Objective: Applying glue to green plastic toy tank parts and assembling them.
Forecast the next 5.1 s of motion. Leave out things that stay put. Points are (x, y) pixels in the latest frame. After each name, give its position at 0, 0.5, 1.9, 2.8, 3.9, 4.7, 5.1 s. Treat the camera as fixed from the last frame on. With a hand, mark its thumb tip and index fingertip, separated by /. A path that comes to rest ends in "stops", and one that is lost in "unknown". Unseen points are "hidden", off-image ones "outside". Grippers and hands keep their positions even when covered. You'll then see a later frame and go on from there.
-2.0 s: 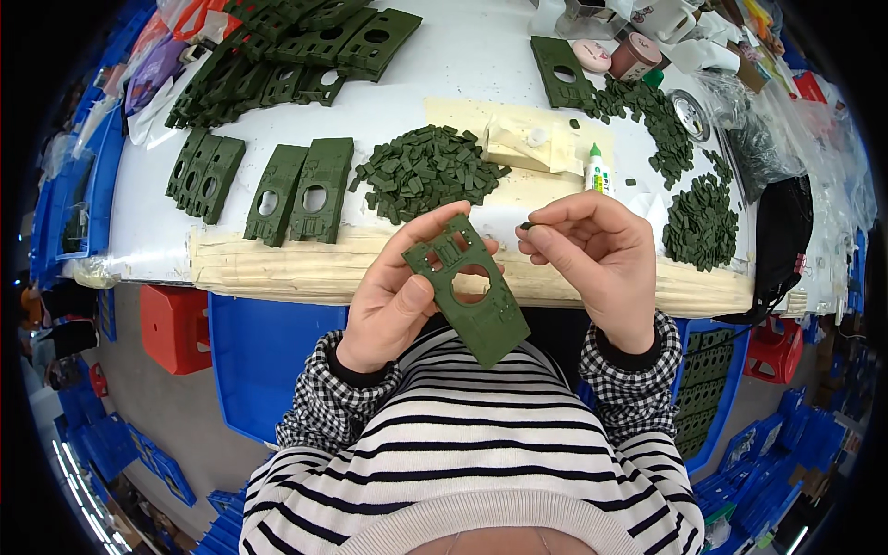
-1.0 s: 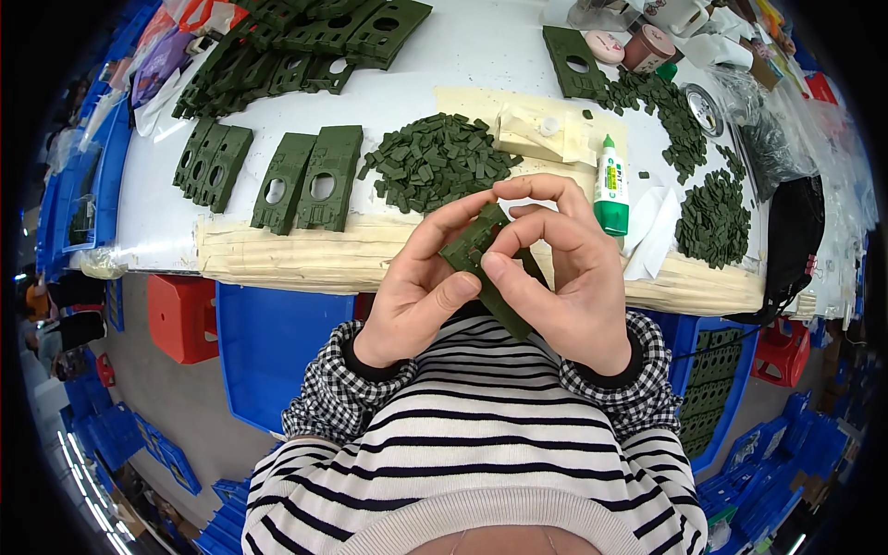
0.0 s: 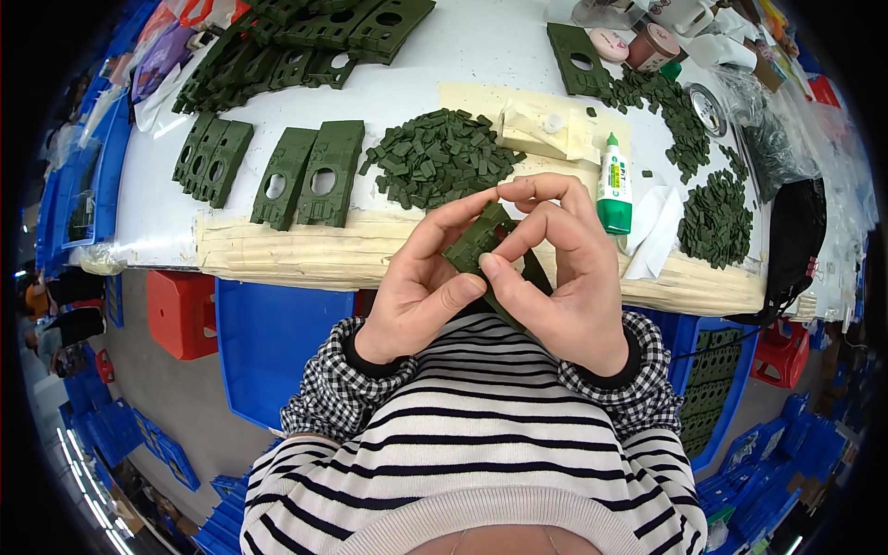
green tank hull plate: (494, 261) (481, 316) (480, 268) (469, 261) (454, 246) (464, 245) (469, 228)
small green hatch piece: hidden hidden (701, 214) (667, 222) (639, 237) (609, 234) (581, 252)
left hand: (485, 281)/(486, 194) (442, 260)/(509, 209) (515, 327)/(504, 212) (499, 314)/(488, 206) (488, 290)/(463, 193) (502, 286)/(480, 182) (484, 263)/(476, 176)
right hand: (495, 266)/(508, 262) (537, 286)/(537, 221) (699, 216)/(706, 219) (676, 251)/(674, 226) (642, 242)/(639, 220) (613, 236)/(621, 225) (584, 263)/(579, 234)

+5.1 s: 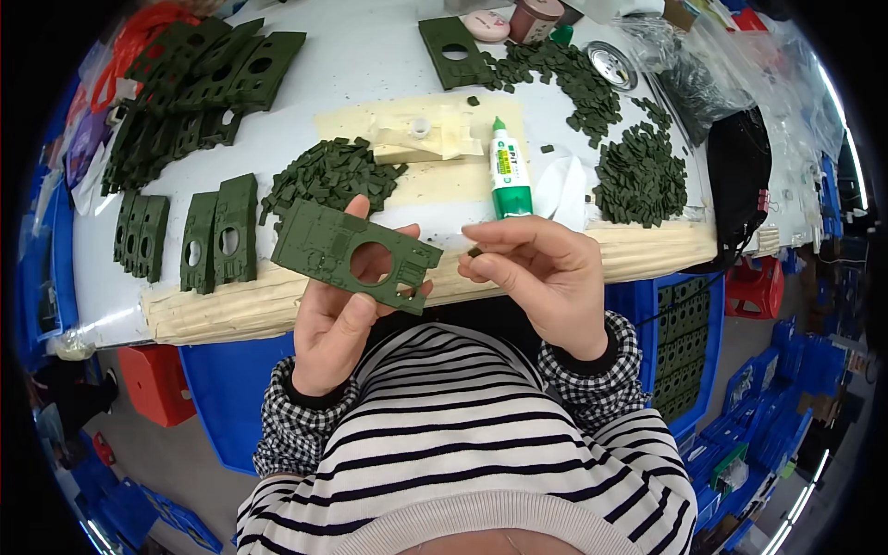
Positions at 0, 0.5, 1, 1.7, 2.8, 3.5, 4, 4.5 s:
green tank hull plate: (355, 257) (379, 252) (375, 254) (371, 249) (350, 244) (355, 254) (362, 255) (379, 232)
small green hatch piece: (475, 253) (468, 280) (435, 303) (431, 293) (415, 273) (421, 273) (427, 278) (435, 283)
left hand: (371, 290)/(358, 202) (385, 286)/(384, 208) (391, 293)/(383, 207) (393, 290)/(367, 207) (380, 279)/(348, 195) (384, 289)/(352, 198) (387, 290)/(361, 197) (354, 296)/(343, 209)
right hand: (481, 263)/(469, 235) (480, 287)/(482, 273) (451, 307)/(457, 296) (446, 299)/(452, 288) (431, 309)/(432, 273) (432, 301)/(452, 240) (429, 298)/(451, 220) (429, 300)/(463, 234)

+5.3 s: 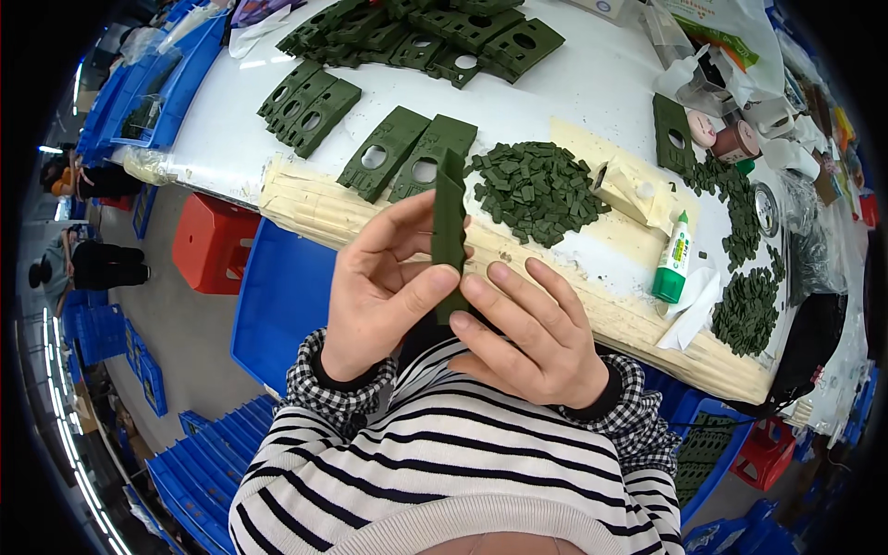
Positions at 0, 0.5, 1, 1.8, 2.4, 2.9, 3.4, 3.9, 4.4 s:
green tank hull plate: (448, 229) (334, 143) (344, 141) stops
green tank hull plate: (320, 117) (320, 117) (320, 117) (298, 102) (662, 362) (687, 382) (693, 393) (691, 397) (708, 405)
left hand: (453, 274)/(440, 193) (339, 154)/(313, 137) (331, 133)/(322, 124) (264, 115)/(255, 105) (557, 317)/(582, 279) (626, 379)/(645, 320) (645, 392)/(664, 336) (639, 394)/(658, 338) (651, 426)/(688, 309)
right hand: (464, 351)/(463, 318) (501, 339)/(509, 318) (509, 336)/(519, 324) (665, 320)/(686, 323) (642, 422)/(721, 339) (640, 407)/(694, 352) (647, 414)/(697, 352) (645, 421)/(693, 359) (651, 442)/(704, 382)

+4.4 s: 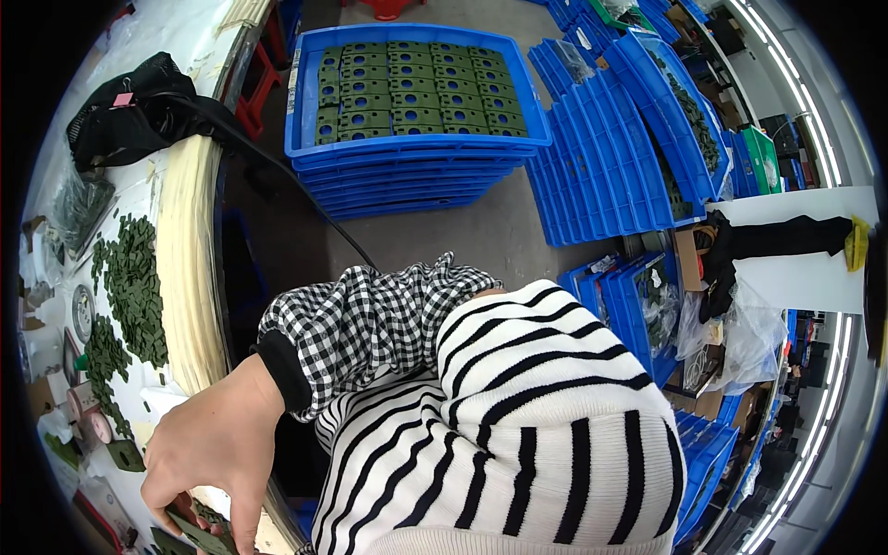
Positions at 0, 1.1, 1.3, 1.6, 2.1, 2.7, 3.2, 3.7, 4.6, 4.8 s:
green tank hull plate: (203, 536) outside (251, 551) (243, 548) (241, 534) (252, 537) (251, 552) (246, 545) stops
small rounded green hatch cover: hidden hidden hidden hidden hidden hidden (124, 382) (98, 390) (188, 507) (192, 513)
left hand: outside outside outside outside (283, 549)/outside (290, 551)/outside outside outside/(225, 552) outside (261, 552)/outside
right hand: outside/(198, 526) (408, 543)/(392, 542) (395, 536)/(393, 541) (374, 499)/(376, 516) (344, 526)/(351, 533) (259, 520)/(200, 522) (120, 370)/(115, 372) (100, 389)/(92, 385) (186, 505)/(180, 505) (193, 515)/(189, 512)

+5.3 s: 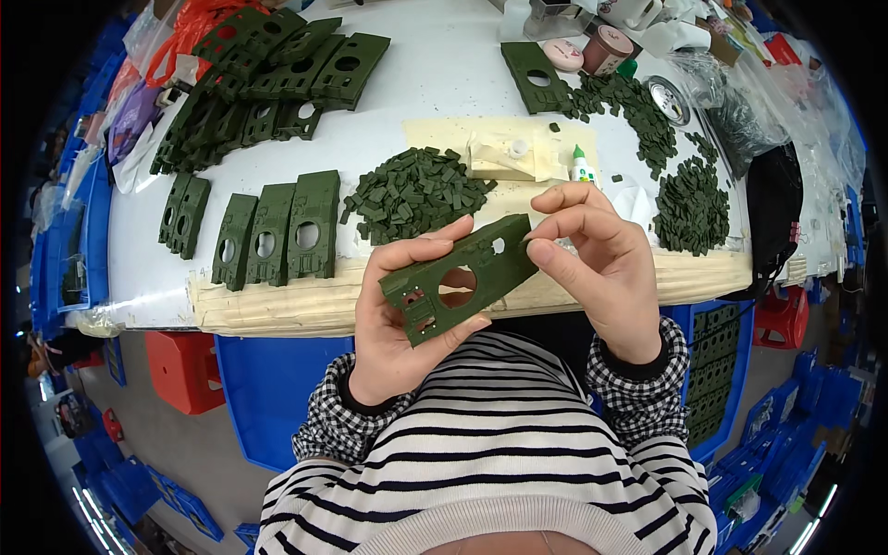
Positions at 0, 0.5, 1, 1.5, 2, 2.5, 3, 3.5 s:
green tank hull plate: (462, 279) (463, 284) (461, 285) (460, 288) (345, 264) (365, 274) (385, 286) (504, 299)
small rounded green hatch cover: (529, 240) (510, 252) (505, 251) (500, 256) (364, 230) (388, 241) (425, 268) hidden
small green hatch piece: hidden hidden hidden hidden hidden (459, 199) (482, 201) (523, 273)
left hand: (484, 331)/(441, 242) (485, 327)/(449, 249) (484, 329)/(448, 252) (476, 329)/(444, 256) (359, 307)/(297, 230) (377, 312)/(320, 231) (392, 323)/(352, 218) (499, 330)/(473, 214)
right hand: (534, 253)/(532, 243) (513, 264)/(517, 256) (511, 261)/(517, 257) (512, 260)/(523, 261) (500, 233)/(506, 224) (467, 208)/(468, 194) (491, 212)/(482, 192) (534, 281)/(533, 266)

